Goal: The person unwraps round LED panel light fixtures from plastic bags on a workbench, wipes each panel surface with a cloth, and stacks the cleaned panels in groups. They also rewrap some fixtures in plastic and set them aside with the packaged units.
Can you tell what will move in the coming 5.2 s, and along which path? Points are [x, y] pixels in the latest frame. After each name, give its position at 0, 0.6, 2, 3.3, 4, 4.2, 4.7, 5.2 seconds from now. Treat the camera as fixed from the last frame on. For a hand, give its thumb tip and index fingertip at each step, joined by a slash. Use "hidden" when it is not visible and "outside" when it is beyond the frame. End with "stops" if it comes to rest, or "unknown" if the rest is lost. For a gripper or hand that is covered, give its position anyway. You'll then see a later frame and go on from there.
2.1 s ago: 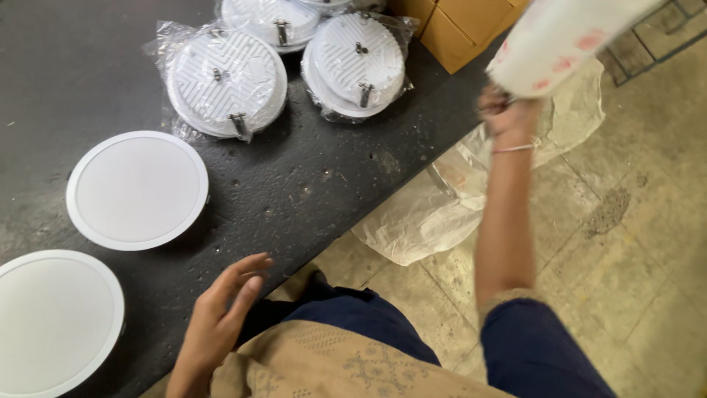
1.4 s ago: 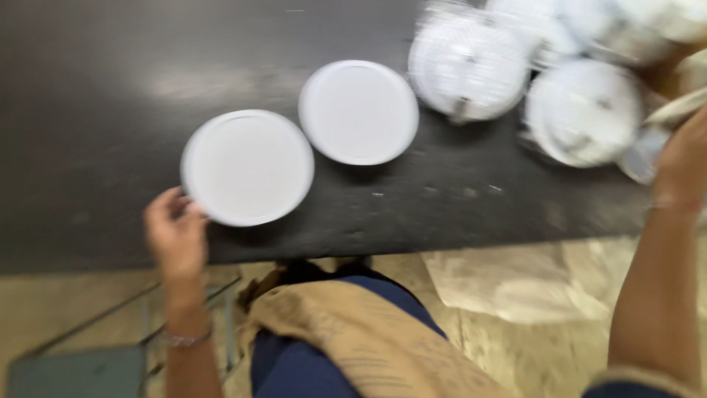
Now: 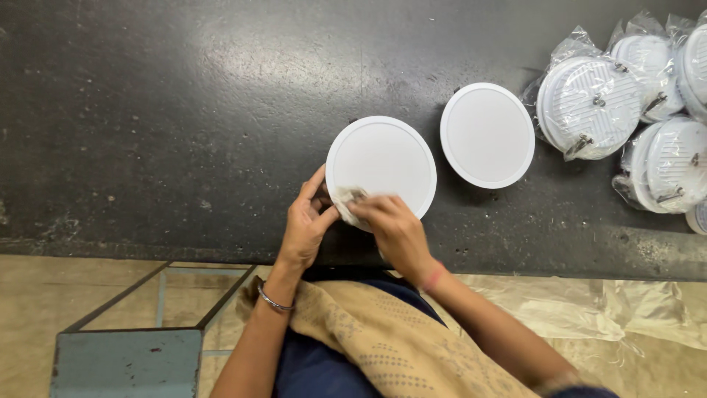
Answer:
off-white wiping cloth: [352, 205] [334, 118] [380, 118] [446, 88] [454, 189] [493, 157] [468, 231] [456, 270]
left hand: [344, 207]/[331, 165] [347, 203]/[333, 164] [333, 196]/[325, 166] [415, 128]/[418, 100] [420, 135]/[428, 100] [420, 135]/[427, 101] [426, 107]/[427, 79] outside
right hand: [376, 208]/[358, 197] [349, 141]/[340, 129] [400, 152]/[387, 136] [462, 120]/[448, 98] [489, 200]/[464, 191] [518, 172]/[504, 156] [504, 241]/[481, 225] [473, 283]/[458, 266]

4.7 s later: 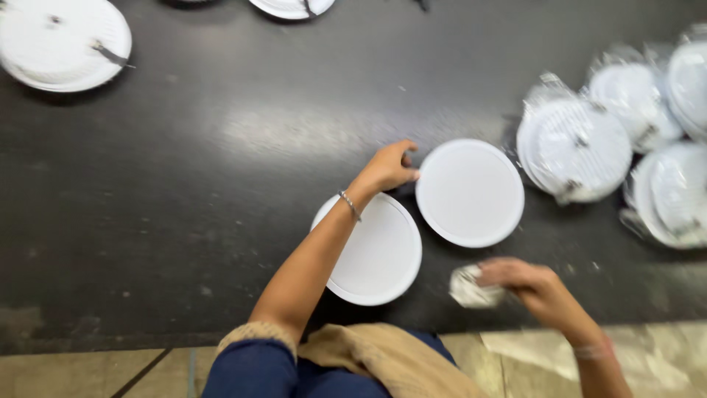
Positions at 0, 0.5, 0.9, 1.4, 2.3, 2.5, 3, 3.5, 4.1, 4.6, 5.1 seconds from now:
off-white wiping cloth: [473, 286] [476, 318] [471, 276] [456, 252] [286, 115] [232, 168] [191, 158] [208, 200] [236, 264] [358, 99] [295, 122]
round white LED panel: [292, 4] outside [327, 51] [309, 134] [238, 164] [245, 161] [237, 164] [233, 165] stops
left hand: [414, 165]/[412, 138] outside [297, 79]/[284, 56] [252, 122]/[250, 107] [213, 193]/[192, 175] [221, 191]/[207, 170] [202, 192]/[202, 169] [183, 190]/[199, 169] [198, 186]/[176, 160] [304, 105]/[291, 73] [294, 101]/[303, 82]
right hand: [513, 294]/[485, 280] [497, 332]/[477, 313] [513, 297]/[489, 274] [491, 264]/[466, 250] [312, 122]/[295, 108] [265, 182]/[240, 172] [247, 181]/[207, 173] [255, 202]/[222, 197] [288, 264]/[249, 245] [375, 119]/[359, 95] [346, 137]/[304, 120]

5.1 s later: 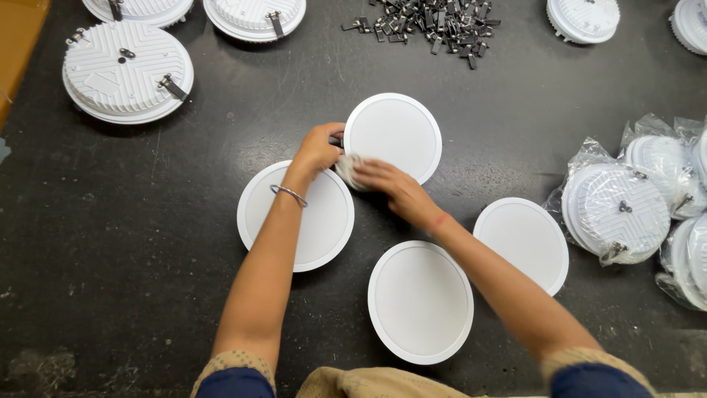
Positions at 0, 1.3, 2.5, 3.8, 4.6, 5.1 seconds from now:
off-white wiping cloth: [349, 169] [441, 243] [489, 285] [427, 261] [257, 227] [311, 233]
round white LED panel: [392, 142] [515, 152] stops
round white LED panel: [128, 71] [128, 71] [128, 71] [268, 331] [280, 307] [271, 325]
left hand: [344, 146]/[353, 128] [428, 158]/[421, 128] [161, 110]/[140, 121] [253, 328]/[265, 314] [267, 327]/[233, 305] [247, 330]/[224, 300]
right hand: [397, 187]/[360, 169] [481, 275]/[464, 246] [504, 298]/[495, 271] [445, 286]/[424, 258] [296, 278]/[252, 265] [331, 282]/[302, 270]

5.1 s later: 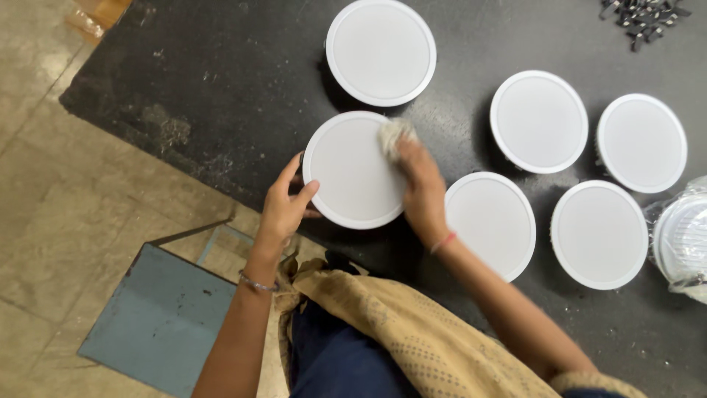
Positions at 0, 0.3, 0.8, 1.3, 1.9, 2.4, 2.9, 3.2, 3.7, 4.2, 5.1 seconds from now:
off-white wiping cloth: [395, 137] [350, 246] [385, 101] [402, 4] [414, 168] [677, 373] [704, 359] stops
round white LED panel: [358, 169] [367, 177] [373, 206] stops
round white LED panel: [381, 51] [381, 51] [378, 52] [397, 58] [405, 59] hidden hidden hidden hidden hidden [403, 61]
left hand: [317, 183]/[305, 152] [322, 194]/[312, 160] [327, 62]/[320, 42] [345, 72]/[345, 50] [353, 76]/[355, 59] unknown
right hand: [407, 174]/[391, 148] [389, 250]/[364, 236] [410, 119]/[395, 101] [411, 48]/[397, 11] [450, 206]/[448, 173] outside outside outside outside outside outside

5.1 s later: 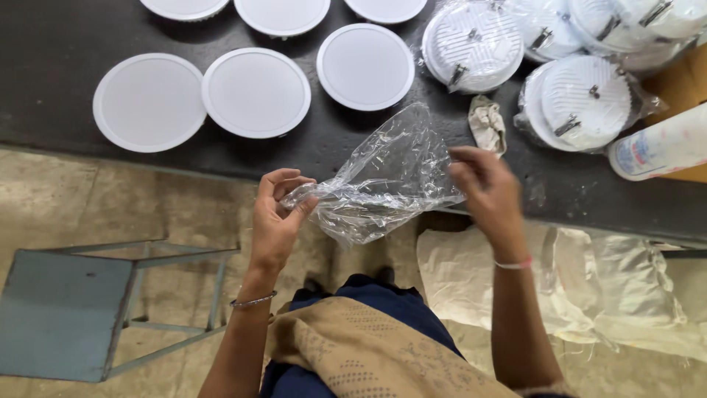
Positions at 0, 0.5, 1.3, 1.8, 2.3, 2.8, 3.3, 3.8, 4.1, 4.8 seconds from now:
round white LED panel: [366, 66] [366, 66] [366, 66] [373, 47] [455, 136] [444, 173] [429, 143] [396, 126] [375, 109] [373, 113]
clear plastic bag: [381, 179] [337, 205] [341, 184] [339, 186] [342, 179] [367, 158] [421, 137] [403, 129] [381, 114] [364, 85]
left hand: [318, 198]/[299, 171] [274, 213]/[277, 206] [279, 205]/[277, 206] [283, 221]/[280, 221] [290, 211]/[286, 210] [327, 161]/[321, 157] [369, 108]/[366, 101] [344, 111]/[340, 87] [374, 146]/[398, 111] [341, 81]/[343, 67]
right hand: [455, 168]/[455, 155] [410, 167]/[397, 170] [418, 170]/[419, 129] [391, 71]/[384, 58] [507, 101]/[498, 103] [492, 141]/[480, 142] [485, 149]/[474, 146] [446, 135]/[437, 133] [421, 125]/[415, 119] [426, 169]/[427, 136]

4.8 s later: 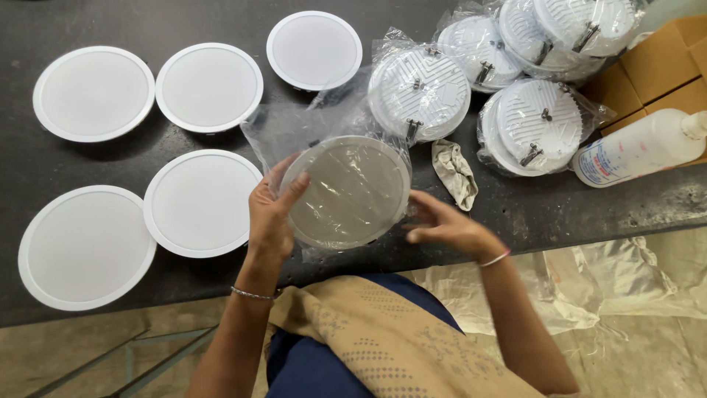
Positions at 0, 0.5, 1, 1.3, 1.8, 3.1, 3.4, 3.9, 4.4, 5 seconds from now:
round white LED panel: [345, 192] [365, 215] [373, 224] [379, 227] [374, 225] [388, 221] [378, 222] [388, 227] [385, 228] [385, 220]
clear plastic bag: [329, 171] [362, 200] [374, 204] [381, 211] [378, 213] [393, 211] [385, 213] [392, 220] [387, 223] [385, 217]
left hand: [305, 177]/[303, 156] [330, 190]/[333, 173] [338, 152]/[344, 160] [357, 159]/[360, 167] [368, 164]/[363, 150] [385, 181]/[373, 168] [451, 225]/[400, 180] [389, 180]/[394, 152] [370, 209]/[380, 194] [360, 191]/[341, 146]
right hand: [412, 233]/[403, 194] [438, 185]/[427, 176] [410, 173]/[388, 167] [399, 188]/[383, 175] [403, 181]/[382, 178] [388, 168]/[372, 162] [388, 167]/[376, 163] [394, 165]/[380, 167] [377, 173]/[375, 179] [396, 192]/[397, 171]

